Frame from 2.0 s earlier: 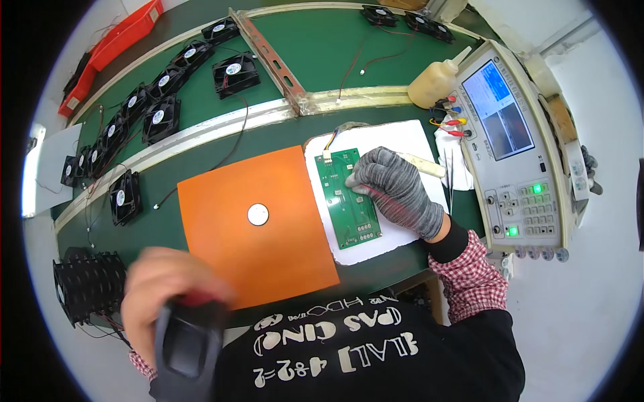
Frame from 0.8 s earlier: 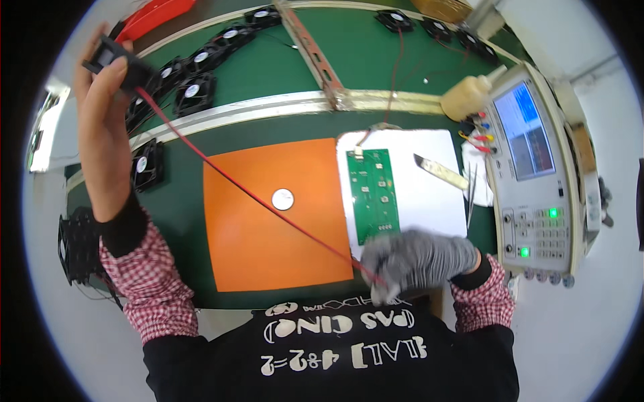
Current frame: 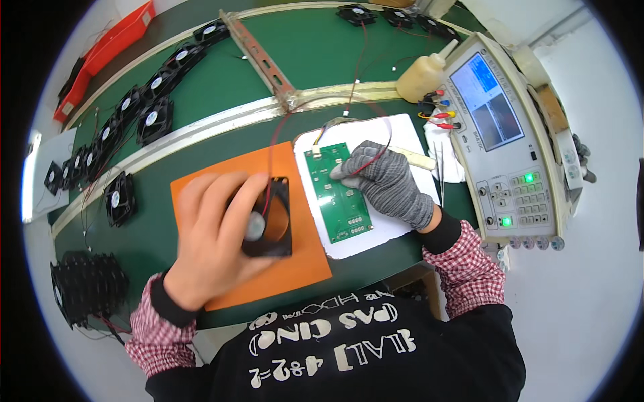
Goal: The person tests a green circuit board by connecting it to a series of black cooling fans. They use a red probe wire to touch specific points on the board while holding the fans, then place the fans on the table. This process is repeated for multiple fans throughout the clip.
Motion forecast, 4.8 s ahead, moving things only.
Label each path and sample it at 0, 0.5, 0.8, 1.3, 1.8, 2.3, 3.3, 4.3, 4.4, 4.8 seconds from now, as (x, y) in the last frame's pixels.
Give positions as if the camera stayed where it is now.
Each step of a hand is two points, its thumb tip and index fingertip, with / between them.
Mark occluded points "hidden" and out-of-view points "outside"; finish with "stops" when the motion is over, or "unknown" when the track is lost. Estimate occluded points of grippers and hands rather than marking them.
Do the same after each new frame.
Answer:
black cooling fan: (259, 219) (158, 344) (282, 244) (387, 38) stops
black cooling fan: (154, 121) (154, 121) (154, 121) (152, 113) (191, 175) (264, 205) (175, 343) (349, 21) stops
left hand: (275, 248)/(261, 182) (82, 270)/(240, 366) (300, 279)/(247, 199) (165, 113)/(143, 102) (201, 197)/(207, 170) (278, 242)/(270, 168) (130, 286)/(243, 357) (312, 234)/(319, 185) stops
right hand: (343, 184)/(337, 175) (345, 184)/(342, 179) (349, 184)/(350, 179) (352, 173)/(359, 137) (363, 185)/(347, 174) (347, 180)/(346, 171) (339, 186)/(340, 175) (328, 139)/(316, 134) (326, 139)/(315, 134) (323, 143)/(308, 136)

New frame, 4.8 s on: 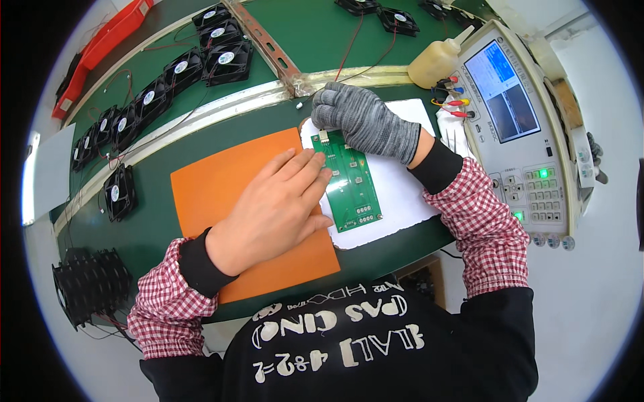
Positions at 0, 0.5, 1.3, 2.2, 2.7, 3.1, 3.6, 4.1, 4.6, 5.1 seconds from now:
black cooling fan: (120, 192) (122, 184) (148, 155) (277, 342) (189, 348) (266, 201) (248, 236) (189, 355) (200, 211) outside
black cooling fan: (228, 62) (228, 62) (228, 62) (228, 62) (228, 62) (228, 62) (228, 62) (228, 62) (228, 62) (319, 74)
left hand: (322, 223)/(328, 173) (137, 174)/(114, 164) (169, 151)/(147, 129) (280, 304)/(246, 257) (218, 344)/(208, 273) (291, 247)/(278, 140) (274, 276)/(254, 180) (199, 360)/(224, 336) (234, 181)/(220, 116) (320, 122)/(315, 45)
right hand: (332, 128)/(317, 120) (377, 137)/(373, 127) (368, 161)/(361, 149) (356, 170)/(364, 159) (354, 171)/(361, 161) (359, 172)/(360, 162) (364, 166)/(361, 156) (357, 167)/(362, 157) (354, 169)/(359, 161) (352, 196)/(346, 132)

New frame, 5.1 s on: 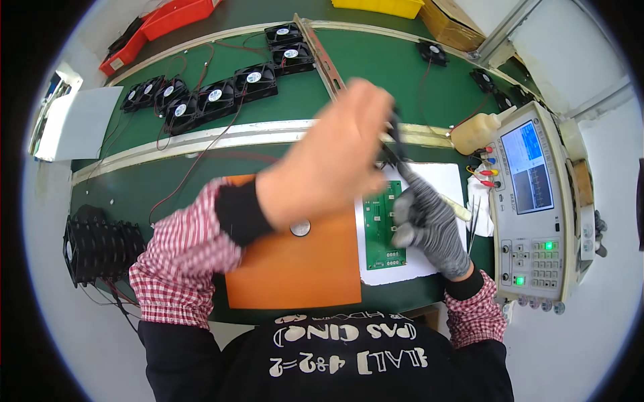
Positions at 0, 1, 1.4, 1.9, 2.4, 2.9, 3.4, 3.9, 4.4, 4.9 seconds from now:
black cooling fan: (387, 136) (291, 215) (312, 229) (329, 391) (295, 336) (471, 77) stops
black cooling fan: (255, 81) (255, 81) (255, 81) (255, 81) (255, 81) (260, 92) (167, 96) (306, 224) (306, 233) (260, 370)
left hand: (372, 173)/(386, 104) (262, 183)/(268, 169) (318, 265)/(318, 195) (285, 378)/(295, 352) (299, 311)/(256, 252) (266, 109)/(264, 62) (173, 76)/(155, 65) (316, 257)/(317, 187) (312, 258)/(320, 199) (132, 349)/(304, 356)
right hand: (386, 243)/(389, 184) (395, 219)/(390, 212) (392, 217)/(384, 208) (389, 219)/(387, 211) (393, 217)/(387, 212) (394, 220)/(401, 184) (387, 290)/(383, 287) (394, 211)/(392, 202) (394, 213)/(391, 207) (390, 218)/(389, 210)

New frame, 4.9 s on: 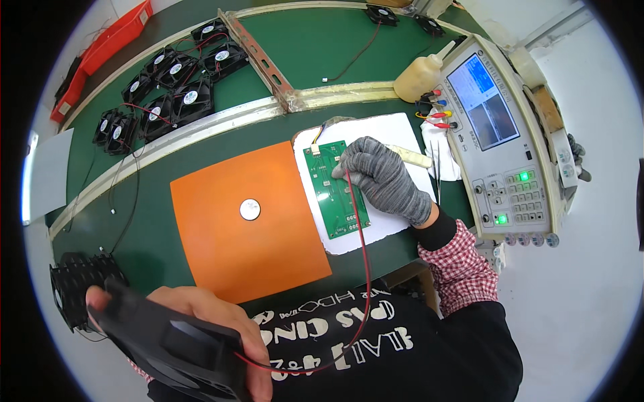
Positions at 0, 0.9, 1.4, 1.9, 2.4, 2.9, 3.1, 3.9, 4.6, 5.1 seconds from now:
black cooling fan: (171, 342) (363, 17) stops
black cooling fan: (191, 100) (249, 127) (153, 146) (257, 209) (169, 312) (225, 312) (292, 36) (341, 14) stops
black cooling fan: (156, 117) (156, 117) (156, 117) (156, 117) (156, 117) (156, 117) (131, 120) (63, 137) (266, 206) (261, 212)
left hand: (92, 342)/(247, 335) (245, 170)/(238, 167) (168, 195)/(169, 191) (272, 246)/(253, 170) (178, 342)/(219, 313) (248, 293)/(162, 254) (256, 86)/(231, 31) (75, 132)/(78, 126) (275, 244)/(261, 169) (272, 243)/(255, 181)
right hand: (341, 181)/(337, 173) (352, 175)/(352, 137) (354, 168)/(350, 158) (344, 179)/(345, 172) (339, 182)/(341, 173) (340, 181)/(341, 172) (345, 171)/(346, 165) (350, 286)/(342, 280) (346, 177)/(341, 169) (346, 179)/(341, 170)

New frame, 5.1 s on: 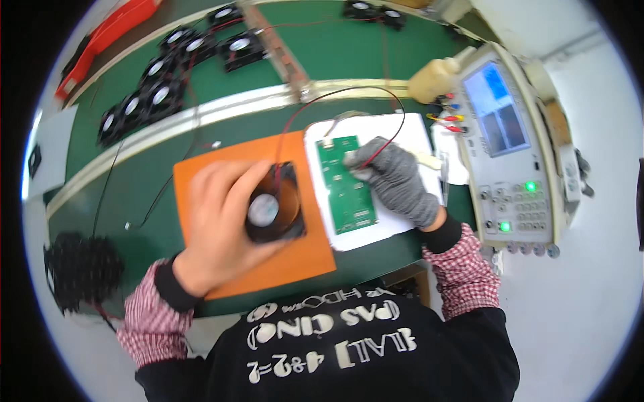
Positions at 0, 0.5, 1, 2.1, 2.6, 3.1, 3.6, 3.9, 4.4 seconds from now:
black cooling fan: (270, 204) (195, 303) (381, 91) (403, 35) stops
black cooling fan: (243, 49) (243, 49) (243, 49) (253, 196) (274, 203) (177, 330) (346, 72) (340, 11) (340, 11)
black cooling fan: (164, 97) (164, 97) (164, 97) (164, 97) (164, 97) (164, 97) (220, 79) (252, 72) (116, 134)
left hand: (278, 237)/(267, 171) (227, 332)/(271, 336) (339, 135)/(352, 67) (249, 189)/(239, 171) (285, 239)/(279, 169) (112, 297)/(241, 338) (313, 133)/(303, 59) (265, 100)/(254, 101) (127, 116)/(123, 125)
right hand: (356, 175)/(352, 166) (351, 175)/(352, 170) (356, 177)/(353, 170) (363, 171)/(360, 163) (350, 177)/(359, 167) (348, 180)/(360, 172) (355, 174)/(360, 165) (363, 162)/(375, 128) (361, 185)/(354, 175)

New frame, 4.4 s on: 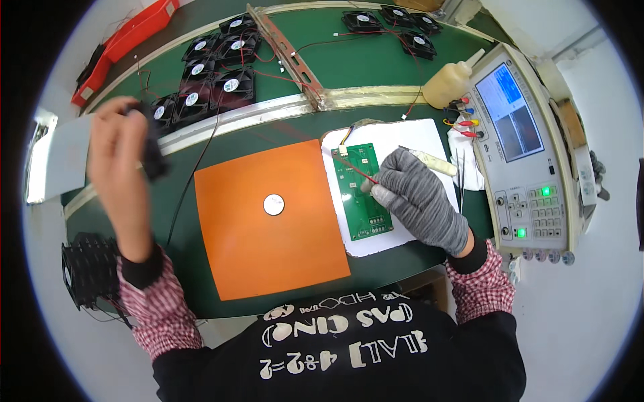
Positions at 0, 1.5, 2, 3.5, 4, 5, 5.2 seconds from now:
black cooling fan: (141, 141) (219, 318) (391, 21) stops
black cooling fan: (233, 87) (233, 87) (257, 80) (277, 344) (280, 297) (364, 21) (364, 21)
black cooling fan: (194, 102) (194, 102) (194, 102) (194, 102) (194, 102) (200, 167) (245, 175)
left hand: (151, 125)/(148, 132) (205, 315)/(209, 252) (272, 99)/(269, 77) (277, 346)/(286, 285) (307, 329)/(268, 225) (193, 184)/(220, 156) (233, 191)/(257, 172)
right hand: (377, 191)/(371, 182) (373, 183)/(370, 177) (376, 174)/(376, 160) (367, 186)/(363, 176) (366, 185)/(366, 179) (390, 185)/(376, 173) (378, 175)/(370, 164)

